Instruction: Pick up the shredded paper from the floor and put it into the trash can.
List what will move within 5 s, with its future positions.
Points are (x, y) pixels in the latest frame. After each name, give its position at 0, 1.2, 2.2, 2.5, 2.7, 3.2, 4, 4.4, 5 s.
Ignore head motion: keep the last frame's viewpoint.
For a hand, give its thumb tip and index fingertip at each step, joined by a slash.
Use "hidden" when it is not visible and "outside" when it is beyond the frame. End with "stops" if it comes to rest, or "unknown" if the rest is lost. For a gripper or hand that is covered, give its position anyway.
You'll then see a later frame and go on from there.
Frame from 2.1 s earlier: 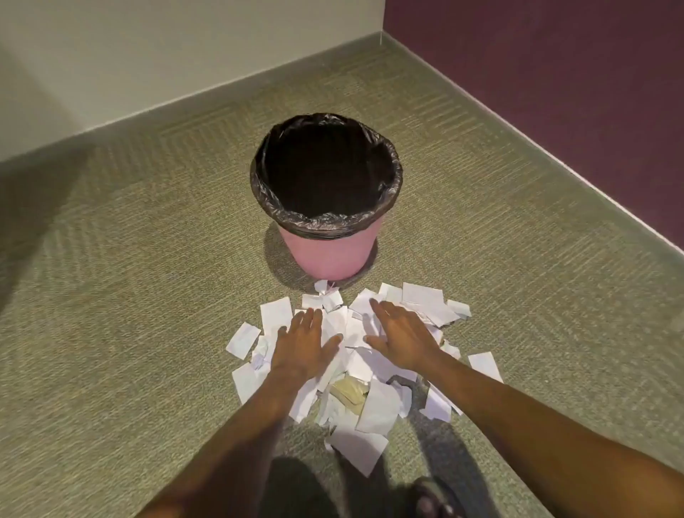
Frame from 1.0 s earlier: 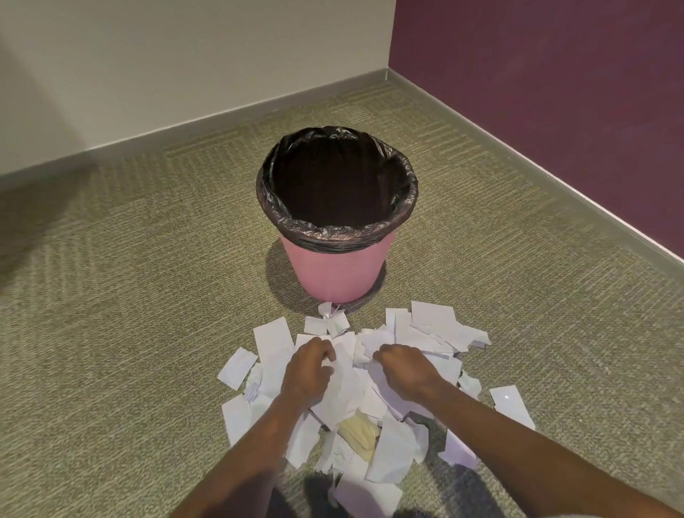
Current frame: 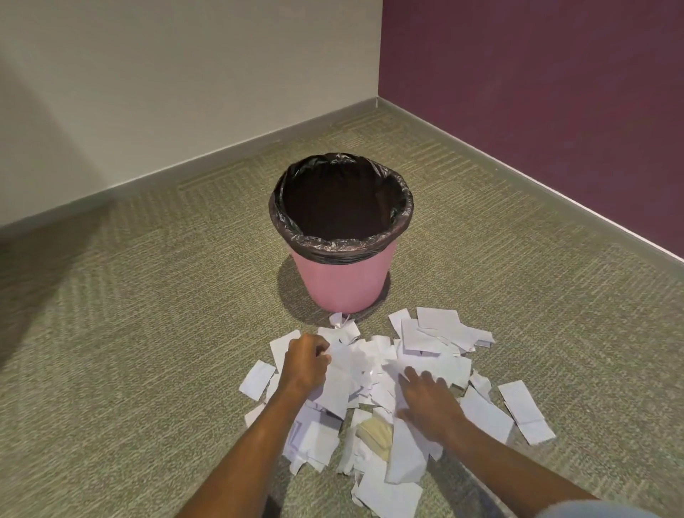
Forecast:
bunch of white paper scraps: (337, 379) (324, 184) hidden hidden hidden hidden hidden hidden hidden
bunch of white paper scraps: (404, 390) (372, 191) hidden hidden hidden hidden hidden hidden hidden
bunch of white paper scraps: (282, 349) (282, 349) (282, 349) (298, 356) (301, 357) (308, 363) (305, 225) (325, 202) hidden
bunch of white paper scraps: (438, 329) (438, 329) (438, 329) (435, 330) (428, 336) (426, 355) (395, 197) (376, 186) hidden
left hand: (324, 357)/(318, 364) (304, 172)/(304, 169) (344, 374)/(310, 338) (332, 375)/(312, 355) (320, 373)/(314, 356) (303, 366)/(309, 361) (298, 202)/(294, 176) (309, 186)/(307, 172) (313, 202)/(316, 203)
right hand: (407, 405)/(406, 379) (372, 186)/(370, 186) (422, 355)/(424, 322) (426, 343)/(419, 334) (429, 351)/(418, 343) (425, 357)/(405, 346) (420, 202)/(417, 181) (399, 197)/(391, 181) (395, 240)/(392, 259)

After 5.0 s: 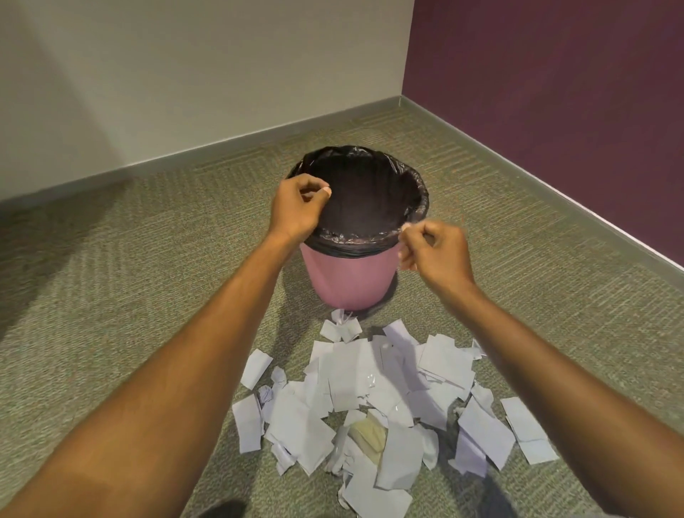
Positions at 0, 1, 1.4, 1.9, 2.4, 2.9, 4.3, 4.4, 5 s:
bunch of white paper scraps: (337, 372) (342, 374) (339, 372) (314, 265) (334, 200) hidden hidden hidden hidden
bunch of white paper scraps: (445, 361) (424, 374) (413, 366) (387, 264) (375, 205) hidden hidden hidden hidden
small crumpled paper scraps: (341, 326) (341, 326) (341, 326) (341, 326) (341, 326) (341, 326) (336, 324) (334, 317) (344, 177)
bunch of white paper scraps: hidden (393, 336) (393, 336) (393, 336) (393, 336) (393, 336) (396, 351) (396, 347) (386, 191)
left hand: (324, 190)/(327, 192) (336, 390)/(328, 346) (333, 377)/(326, 358) (312, 274)/(311, 252) (341, 183)/(320, 183) (311, 305)/(314, 310) (337, 327)/(334, 330) (336, 318)/(334, 318) (361, 185)/(343, 174)
right hand: (406, 236)/(401, 256) (430, 366)/(418, 348) (416, 359)/(417, 349) (404, 258)/(399, 245) (404, 186)/(402, 188) (387, 309)/(385, 308) (397, 345)/(398, 342) (395, 338)/(398, 335) (387, 186)/(392, 182)

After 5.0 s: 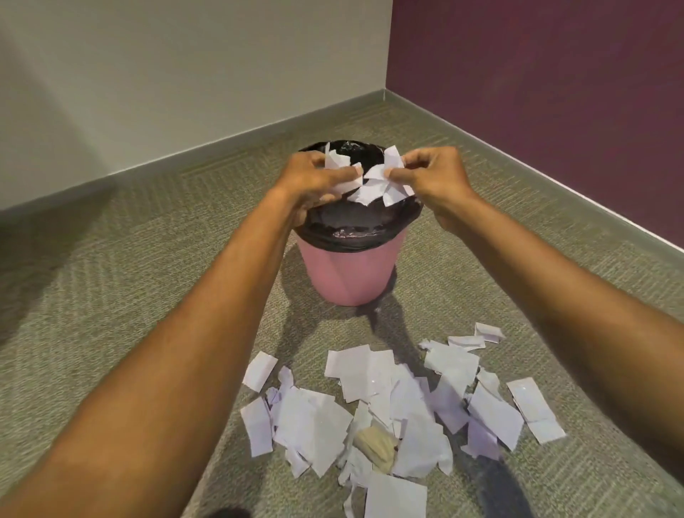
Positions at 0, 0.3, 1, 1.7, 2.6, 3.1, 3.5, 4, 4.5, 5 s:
bunch of white paper scraps: (358, 371) (358, 371) (376, 370) (376, 369) (368, 371) (377, 336) (350, 248) (351, 203) hidden hidden
bunch of white paper scraps: (406, 395) (406, 395) (405, 392) (411, 400) (419, 387) (456, 374) (451, 303) (391, 198) hidden hidden
left hand: (359, 177)/(340, 167) (336, 190)/(327, 183) (365, 393)/(368, 341) (358, 387)/(364, 362) (359, 389)/(353, 369) (378, 360)/(375, 342) (362, 268)/(352, 245) (357, 170)/(339, 177) (396, 278)/(387, 304) (413, 407)/(432, 365)
right hand: (385, 177)/(390, 173) (388, 175)/(389, 183) (399, 403)/(407, 362) (418, 388)/(419, 385) (441, 379)/(446, 381) (475, 360)/(478, 362) (463, 298)/(469, 291) (406, 182)/(415, 179) (462, 273)/(458, 273) (476, 437)/(482, 371)

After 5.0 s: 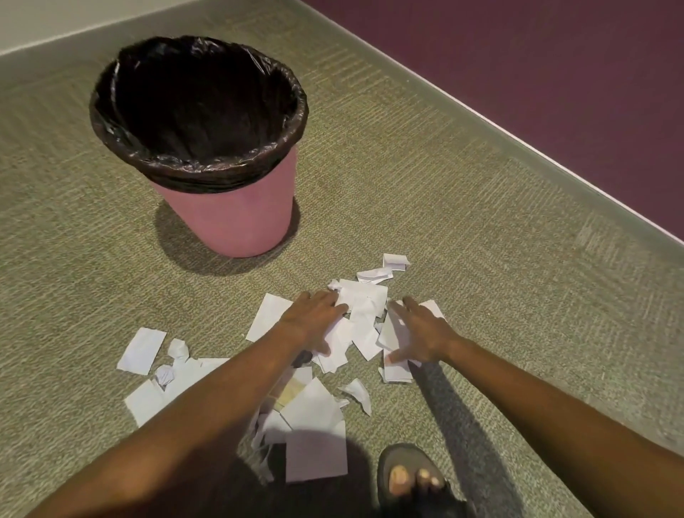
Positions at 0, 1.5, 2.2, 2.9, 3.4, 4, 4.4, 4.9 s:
bunch of white paper scraps: (335, 342) (249, 143) (173, 131) hidden hidden hidden hidden hidden
bunch of white paper scraps: (398, 333) (343, 221) (208, 113) hidden hidden hidden hidden hidden
bunch of white paper scraps: (268, 317) (268, 317) (268, 317) (280, 322) (283, 317) (352, 336) (358, 347) (322, 313)
left hand: (327, 350)/(343, 304) (235, 144)/(236, 134) (185, 85)/(152, 54) (283, 313)/(263, 289) (280, 325)/(274, 298) (359, 352)/(350, 304) (352, 359)/(356, 329) (338, 307)/(331, 296)
right hand: (387, 364)/(391, 301) (334, 196)/(343, 206) (216, 75)/(242, 77) (371, 278)/(382, 247) (363, 301)/(366, 269) (365, 316)/(369, 286) (371, 318)/(377, 295) (369, 300)/(369, 293)

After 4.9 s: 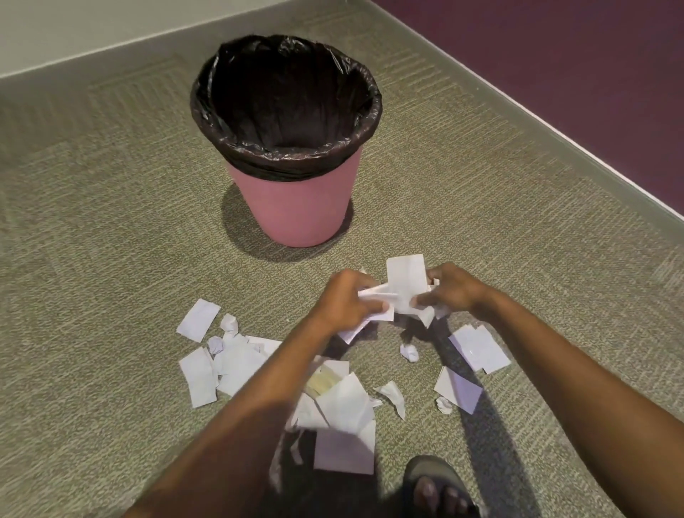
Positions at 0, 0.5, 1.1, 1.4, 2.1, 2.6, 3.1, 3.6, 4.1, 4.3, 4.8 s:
bunch of white paper scraps: (369, 310) (264, 72) hidden hidden hidden hidden hidden hidden hidden hidden hidden
bunch of white paper scraps: (410, 286) (350, 117) hidden hidden hidden hidden hidden hidden hidden hidden hidden
small folded paper scrap: hidden (412, 305) (412, 305) (412, 305) (417, 305) (414, 311) (430, 358) (423, 339) (306, 67) (259, 39) hidden
bunch of flat white paper pieces: (480, 348) (480, 348) (480, 348) (480, 348) (461, 345) (463, 379) (453, 384) (462, 358) (389, 109) (311, 66) hidden
left hand: (385, 307)/(379, 295) (297, 69)/(284, 61) (260, 60)/(247, 49) (375, 199)/(380, 195) (415, 312)/(409, 286) (395, 306)/(402, 300) (411, 367)/(416, 351) (409, 334)/(406, 336) (299, 84)/(303, 98) (253, 61)/(251, 77) (277, 191)/(276, 221)
right hand: (416, 305)/(416, 298) (347, 150)/(346, 150) (338, 73)/(343, 87) (450, 225)/(450, 227) (463, 364)/(465, 329) (465, 385)/(454, 349) (456, 399)/(460, 375) (451, 355)/(456, 347) (370, 102)/(381, 84) (299, 61)/(314, 60) (372, 238)/(374, 241)

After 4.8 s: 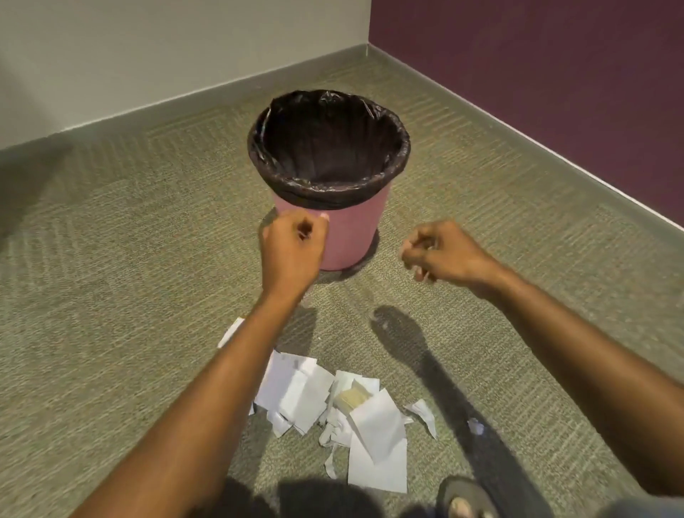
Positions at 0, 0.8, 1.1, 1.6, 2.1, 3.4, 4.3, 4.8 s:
crumpled yellowish paper with scraps: (352, 397) (357, 402) (359, 404) (364, 397) (360, 273) hidden hidden hidden
small torn white paper scrap: (422, 415) (414, 418) (414, 435) (399, 422) (395, 297) hidden hidden hidden
bunch of white paper scraps: (299, 390) (299, 390) (299, 390) (299, 390) (299, 390) (299, 390) (297, 403) (297, 336)
bunch of large white paper pieces: (377, 424) (377, 424) (377, 424) (377, 424) (377, 424) (377, 424) (364, 407) (362, 332)
left hand: (325, 216)/(322, 243) (346, 400)/(360, 386) (350, 406)/(353, 390) (351, 399)/(347, 396) (358, 282)/(357, 262) (271, 297)/(272, 296) (294, 389)/(304, 385) (311, 320)/(312, 309)
right hand: (406, 258)/(407, 261) (414, 412)/(417, 406) (409, 427)/(411, 406) (411, 428)/(401, 419) (387, 297)/(383, 288) (364, 384)/(363, 367) (369, 419)/(371, 402) (364, 342)/(360, 323)

